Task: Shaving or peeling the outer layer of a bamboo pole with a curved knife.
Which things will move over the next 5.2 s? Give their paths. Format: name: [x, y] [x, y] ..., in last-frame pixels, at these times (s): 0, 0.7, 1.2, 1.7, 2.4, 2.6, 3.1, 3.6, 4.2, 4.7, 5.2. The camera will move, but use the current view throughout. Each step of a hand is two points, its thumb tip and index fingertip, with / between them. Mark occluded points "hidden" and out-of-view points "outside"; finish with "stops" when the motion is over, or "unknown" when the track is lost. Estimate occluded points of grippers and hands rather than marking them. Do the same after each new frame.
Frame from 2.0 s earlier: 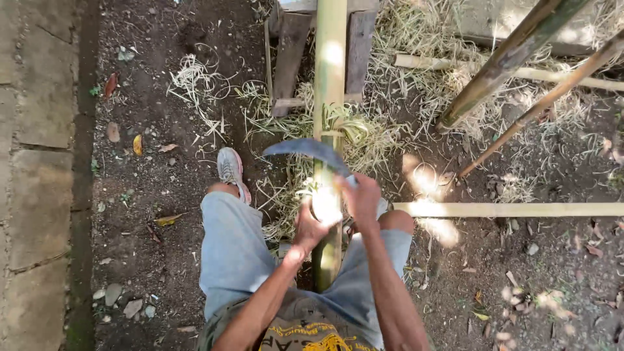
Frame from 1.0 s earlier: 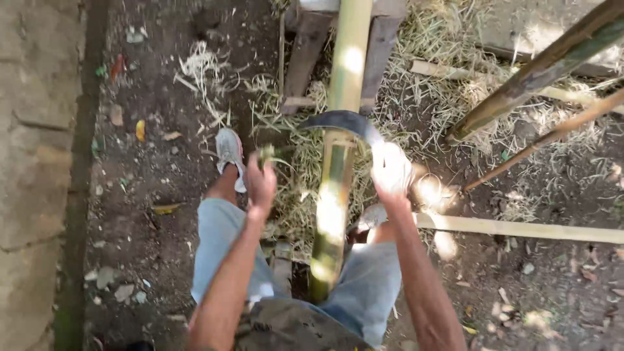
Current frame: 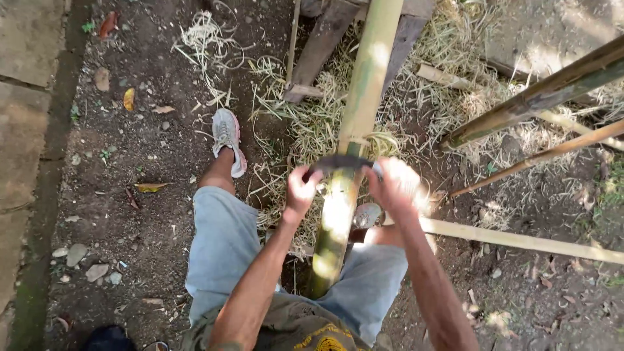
curved knife: [346, 162] [355, 119] [352, 148] [349, 186] [350, 180] [357, 145] [352, 180] [354, 178] [356, 151] [345, 196] [350, 154]
left hand: [317, 175]/[316, 177] [329, 136]/[325, 137] [326, 157]/[323, 161] [319, 196]/[312, 192] [324, 188]/[320, 186] [329, 152]/[322, 145] [328, 177]/[321, 172] [329, 185]/[322, 186] [329, 154]/[323, 155] [317, 200]/[314, 194] [325, 158]/[317, 160]
right hand: [364, 172]/[376, 171] [378, 137]/[387, 142] [377, 159]/[385, 165] [371, 197]/[379, 193] [370, 192]/[380, 192] [378, 157]/[383, 163] [371, 188]/[375, 193] [369, 193]/[375, 190] [376, 165]/[379, 173] [364, 208]/[372, 204] [372, 170]/[375, 178]

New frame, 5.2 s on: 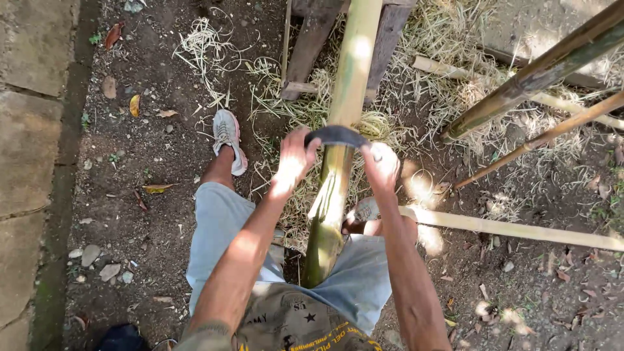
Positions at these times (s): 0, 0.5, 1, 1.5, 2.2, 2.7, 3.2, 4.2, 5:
curved knife: [340, 135] [335, 176] [338, 137] [337, 145] [335, 173] [338, 119] [328, 199] [333, 176] [394, 208]
left hand: [316, 139]/[309, 143] [306, 181]/[304, 182] [314, 141]/[309, 144] [311, 151]/[308, 155] [308, 173]/[306, 176] [314, 131]/[312, 135] [303, 201]/[299, 207] [303, 191]/[297, 179] [301, 236]/[295, 208]
right hand: [363, 149]/[368, 158] [357, 190]/[365, 183] [362, 148]/[368, 160] [359, 153]/[368, 156] [358, 177]/[365, 174] [360, 128]/[371, 134] [356, 208]/[364, 198] [361, 196]/[362, 196] [398, 209]/[386, 213]

